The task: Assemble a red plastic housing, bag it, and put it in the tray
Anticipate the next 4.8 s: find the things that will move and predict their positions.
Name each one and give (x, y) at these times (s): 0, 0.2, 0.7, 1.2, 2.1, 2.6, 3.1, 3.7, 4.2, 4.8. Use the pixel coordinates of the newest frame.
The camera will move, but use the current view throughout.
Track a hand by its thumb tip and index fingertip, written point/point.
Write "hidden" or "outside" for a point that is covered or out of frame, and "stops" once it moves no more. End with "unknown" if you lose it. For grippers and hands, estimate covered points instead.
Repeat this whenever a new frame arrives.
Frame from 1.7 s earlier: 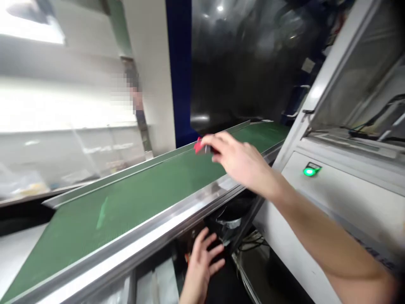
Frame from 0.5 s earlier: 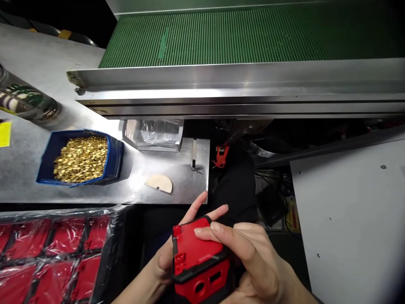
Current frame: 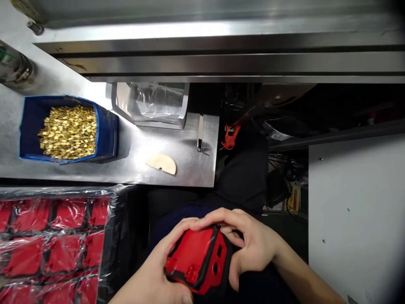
red and black plastic housing: (199, 260) (201, 268) (201, 266) (192, 247) (192, 218) (185, 218) (189, 214) (189, 260) (194, 267) (190, 263)
left hand: outside/(197, 223) outside/(202, 231) outside/(203, 233) (193, 297)/(191, 218) (199, 229)/(182, 192) (169, 203)/(196, 206) (173, 203)/(190, 197) (167, 238)/(199, 214) (179, 260)/(213, 234) (173, 260)/(211, 237)
right hand: outside/(199, 229) outside/(192, 229) outside/(191, 227) (209, 273)/(187, 226) (212, 195)/(204, 202) (212, 209)/(207, 207) (214, 205)/(210, 203) (194, 232)/(180, 224) (194, 212)/(193, 217) (192, 205)/(192, 220)

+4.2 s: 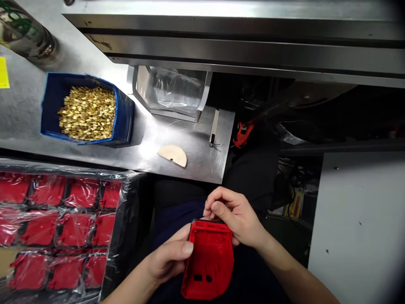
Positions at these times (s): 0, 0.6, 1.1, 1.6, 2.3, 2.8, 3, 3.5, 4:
red and black plastic housing: (208, 258) (205, 254) (187, 273) (220, 271) (221, 267) (202, 274) (202, 275) (207, 267) (209, 264)
metal nail clipper: (216, 146) (216, 146) (216, 146) (216, 146) (216, 146) (216, 146) (216, 146) (219, 161) (208, 236)
left hand: (196, 250)/(227, 229) (190, 249)/(223, 232) (166, 268)/(202, 233) (204, 267)/(226, 237) (204, 261)/(229, 232) (186, 272)/(217, 230) (182, 265)/(215, 229) (191, 270)/(213, 229) (219, 267)/(219, 249)
right hand: (209, 205)/(207, 210) (208, 198)/(205, 213) (191, 202)/(187, 218) (222, 205)/(217, 219) (228, 210)/(218, 220) (221, 210)/(210, 214) (227, 167)/(224, 163) (221, 169)/(221, 164) (218, 249)/(208, 242)

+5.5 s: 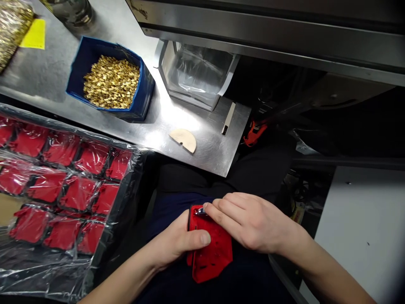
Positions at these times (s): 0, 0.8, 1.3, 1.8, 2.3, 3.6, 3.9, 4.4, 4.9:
red and black plastic housing: (210, 245) (208, 247) (208, 255) (205, 255) (212, 239) (209, 215) (208, 209) (212, 213) (214, 211)
metal nail clipper: (202, 211) (215, 200) (207, 217) (221, 186) (236, 157) (224, 157) stops
left hand: (212, 239)/(225, 224) (206, 240)/(223, 223) (212, 246)/(221, 245) (208, 246)/(225, 240) (209, 243)/(215, 194) (206, 191)/(210, 187) (202, 177)/(209, 184) (212, 201)/(220, 195) (212, 202)/(219, 191)
right hand: (219, 220)/(205, 209) (226, 205)/(217, 192) (224, 223)/(213, 212) (235, 198)/(224, 188) (234, 169)/(236, 156) (224, 240)/(217, 234) (210, 233)/(210, 233) (209, 215)/(208, 221) (225, 192)/(217, 215)

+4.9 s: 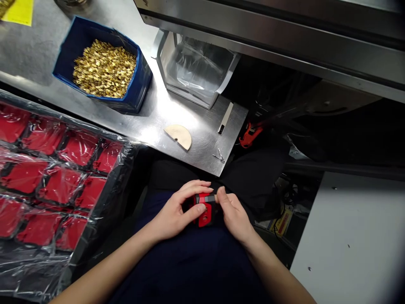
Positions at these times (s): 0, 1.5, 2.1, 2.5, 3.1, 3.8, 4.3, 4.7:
red and black plastic housing: (204, 209) (202, 189) (182, 202) (167, 212) (168, 205) (170, 199) (171, 197) (170, 195)
half-round wooden scraper: (179, 136) (179, 136) (179, 136) (177, 136) (183, 202) (182, 192) (180, 200) (178, 190)
left hand: (204, 200)/(212, 190) (211, 208)/(200, 165) (173, 182)/(193, 167) (154, 185)/(170, 181) (162, 181)/(176, 177) (169, 174)/(180, 177) (170, 173)/(179, 177) (168, 168)/(179, 176)
right hand: (218, 191)/(208, 214) (211, 185)/(203, 191) unknown

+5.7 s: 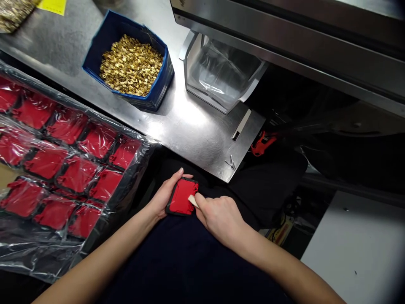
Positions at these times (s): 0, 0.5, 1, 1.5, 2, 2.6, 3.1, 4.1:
red and black plastic housing: (183, 198) (183, 197) (180, 197) (177, 196) (178, 199) (180, 201) (182, 203) (200, 243)
half-round wooden scraper: (193, 201) (193, 201) (193, 197) (183, 186) (196, 132) stops
orange air blow gun: (263, 144) (263, 144) (263, 144) (263, 144) (263, 144) (260, 158) (221, 218) (272, 212)
left hand: (183, 169)/(193, 177) (184, 169)/(193, 176) (182, 168)/(192, 177) (181, 169)/(188, 181) (174, 176)/(188, 176) (172, 180)/(184, 176) (181, 191)/(187, 179) (186, 282)/(220, 194)
right hand: (195, 202)/(199, 203) (194, 203)/(197, 203) (191, 203)/(196, 201) (184, 195)/(190, 189) (242, 144)/(238, 140) (264, 159)/(259, 155) (236, 233)/(236, 224) (278, 227)/(293, 225)

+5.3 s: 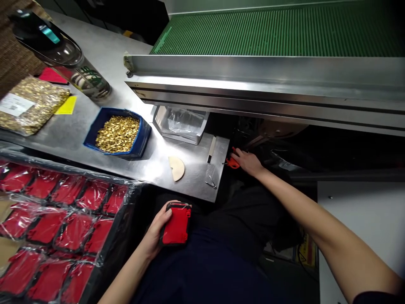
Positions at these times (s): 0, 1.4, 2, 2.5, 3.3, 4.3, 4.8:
red and black plastic housing: (177, 224) (169, 217) (187, 201) (194, 184) (193, 180) stops
clear bin of plastic bags: (181, 124) (181, 124) (181, 124) (181, 124) (176, 124) (175, 126) (172, 123)
left hand: (172, 207)/(180, 203) (171, 209)/(171, 199) (185, 187)/(192, 188) (195, 173)/(193, 173) (149, 114)/(151, 118) (192, 127)/(189, 125) (190, 126)/(187, 126)
right hand: (238, 159)/(232, 154) (242, 155)/(234, 151) (211, 185)/(209, 177) (205, 188)/(205, 192) (193, 128)/(197, 130) (196, 129)/(198, 128) (191, 127)/(194, 127)

